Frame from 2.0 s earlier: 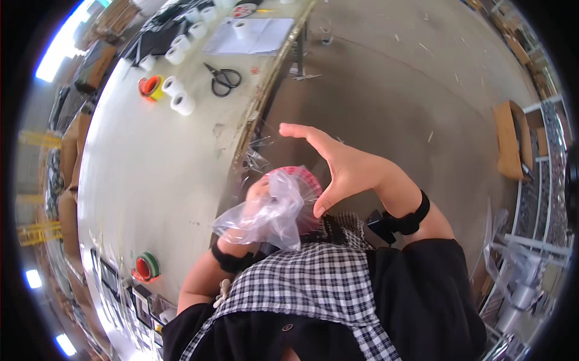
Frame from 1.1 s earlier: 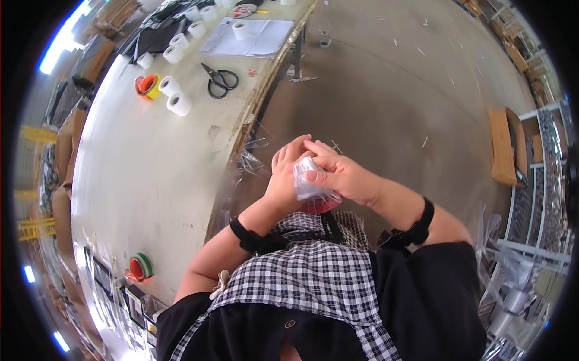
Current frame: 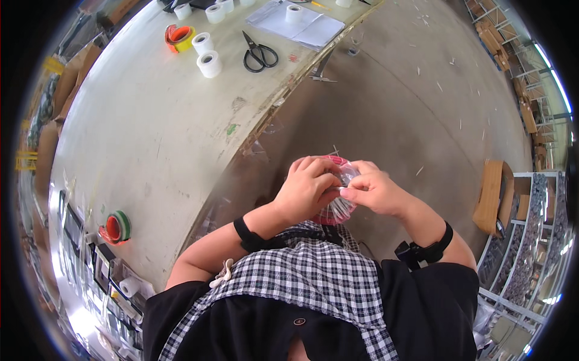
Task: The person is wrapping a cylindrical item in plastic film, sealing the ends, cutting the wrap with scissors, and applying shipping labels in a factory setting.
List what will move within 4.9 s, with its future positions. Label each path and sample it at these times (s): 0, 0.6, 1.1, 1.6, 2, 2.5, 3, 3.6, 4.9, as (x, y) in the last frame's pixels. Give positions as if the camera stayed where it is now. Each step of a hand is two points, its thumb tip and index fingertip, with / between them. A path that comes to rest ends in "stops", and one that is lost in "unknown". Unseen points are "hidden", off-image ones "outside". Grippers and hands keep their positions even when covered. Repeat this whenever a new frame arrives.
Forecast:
pink cylindrical roll in clear plastic sleeve: (333, 191) (326, 190) (327, 194) (317, 221) (318, 219) (322, 204) (318, 213) (315, 199) (312, 204)
left hand: (332, 193)/(333, 185) (318, 190)/(326, 181) (323, 199)/(320, 190) (306, 214)/(310, 209) (315, 204)/(316, 200) (327, 188)/(315, 169) (318, 197)/(323, 172) (308, 198)/(300, 167) (301, 197)/(299, 187)
right hand: (342, 201)/(350, 197) (335, 209)/(331, 196) (337, 177)/(344, 171) (306, 194)/(302, 185) (311, 185)/(308, 178) (342, 205)/(334, 193) (326, 202)/(328, 198) (319, 200)/(317, 190) (312, 194)/(311, 181)

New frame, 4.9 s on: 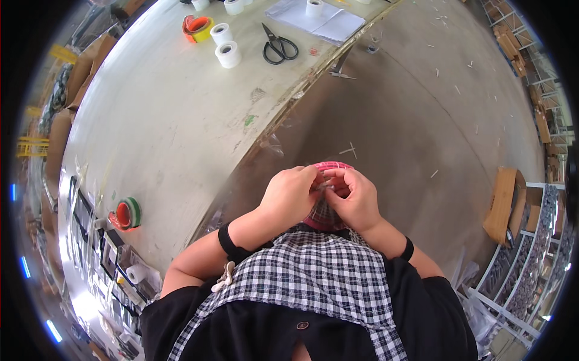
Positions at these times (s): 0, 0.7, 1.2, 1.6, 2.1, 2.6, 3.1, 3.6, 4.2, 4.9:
pink cylindrical roll in clear plastic sleeve: (327, 199) (323, 198) (322, 198) (324, 197) (326, 197) (321, 196) (320, 196) (321, 193) stops
right hand: (327, 189)/(328, 176) (326, 190)/(328, 181) (327, 192)/(330, 188) (329, 194)/(330, 188) (336, 196)/(328, 187) (327, 193)/(326, 185) (325, 194)/(327, 184) (327, 188)/(328, 177) (323, 186)/(325, 175) (322, 187)/(319, 176)

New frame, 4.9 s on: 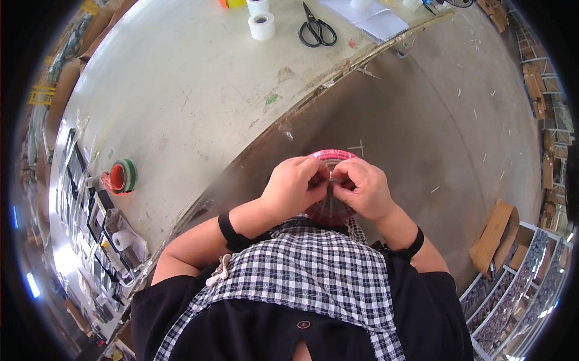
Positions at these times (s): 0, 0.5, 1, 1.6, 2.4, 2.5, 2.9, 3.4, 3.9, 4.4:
pink cylindrical roll in clear plastic sleeve: (331, 190) (326, 188) (325, 192) (329, 192) (330, 196) (330, 197) (326, 194) (321, 192) (318, 190) (312, 193)
left hand: (322, 185)/(321, 176) (321, 182)/(319, 171) (319, 185)/(322, 178) (322, 189)/(324, 182) (320, 197)/(325, 191) (319, 196)/(324, 190) (314, 203)/(310, 198) (307, 210)/(307, 203) (308, 204)/(302, 193) (292, 209)/(293, 202)
right hand: (337, 185)/(337, 174) (332, 182)/(335, 172) (328, 195)/(332, 183) (334, 192)/(340, 182) (340, 197)/(341, 179) (341, 197)/(341, 180) (333, 197)/(333, 181) (332, 192)/(332, 187) (326, 193)/(327, 188) (317, 195)/(320, 190)

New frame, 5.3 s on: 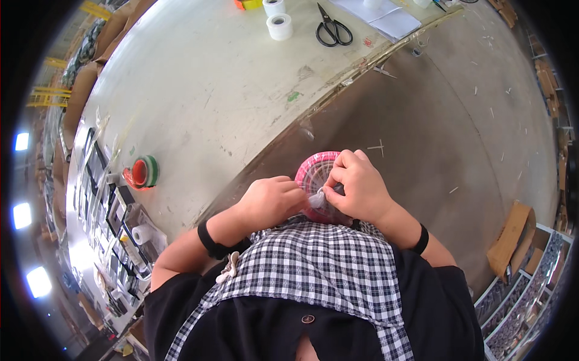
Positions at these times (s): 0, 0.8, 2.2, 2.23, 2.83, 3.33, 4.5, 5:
pink cylindrical roll in clear plastic sleeve: (324, 186) (327, 182) (320, 187) (320, 187) (305, 178) (354, 125) (172, 62) (168, 67)
left hand: (307, 210)/(303, 201) (297, 200)/(288, 178) (300, 209)/(293, 219) (298, 210)/(292, 220) (305, 209)/(317, 177) (313, 167)/(298, 103) (236, 129)/(251, 111) (305, 163)/(306, 168)
right hand: (328, 190)/(334, 187) (331, 184)/(338, 181) (311, 205)/(312, 198) (311, 206)/(311, 199) (340, 191)/(346, 147) (346, 166)/(345, 116) (256, 143)/(253, 140) (314, 160)/(311, 154)

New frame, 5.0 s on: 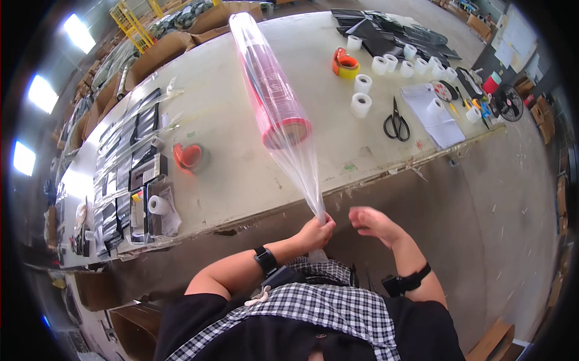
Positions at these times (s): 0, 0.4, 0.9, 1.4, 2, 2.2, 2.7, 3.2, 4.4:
pink cylindrical roll in clear plastic sleeve: (270, 88) (304, 113) (308, 122) (302, 115) (300, 115) (297, 115) (298, 113) (304, 111) (301, 117)
left hand: (336, 222)/(334, 226) (330, 263)/(342, 234) (375, 222)/(372, 217) (357, 226)/(358, 221) (349, 230)/(355, 227) (346, 224)/(351, 218) (350, 224)/(354, 219) (353, 226)/(356, 223) (345, 221)/(348, 221)
right hand: (348, 221)/(344, 216) (350, 230)/(346, 243) (358, 229)/(360, 211) (374, 226)/(391, 214) (392, 235)/(358, 233) (410, 216)/(369, 204) (400, 223)/(362, 226) (389, 237)/(375, 219) (344, 204)/(342, 194)

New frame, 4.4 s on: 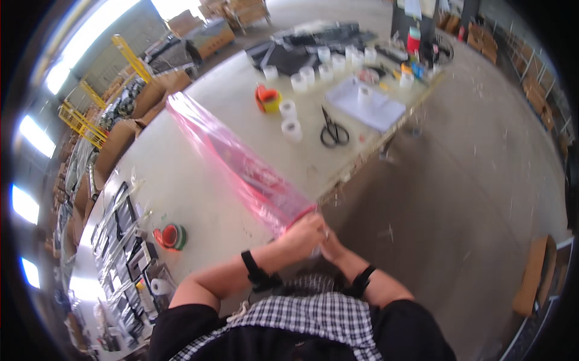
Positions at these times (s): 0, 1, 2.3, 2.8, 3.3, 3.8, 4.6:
pink cylindrical roll in clear plastic sleeve: (242, 168) (252, 178) stops
left hand: (320, 242)/(322, 240) (307, 238)/(310, 231) (307, 237)/(306, 229) (315, 246)/(317, 238) (309, 246)/(311, 239) (308, 252)/(310, 243) (325, 230)/(335, 236)
right hand: (315, 226)/(311, 218) (309, 234)/(313, 226) (315, 236)/(320, 231) (316, 233)/(313, 218) (327, 236)/(341, 238) (339, 246)/(334, 225) (322, 250)/(327, 246)

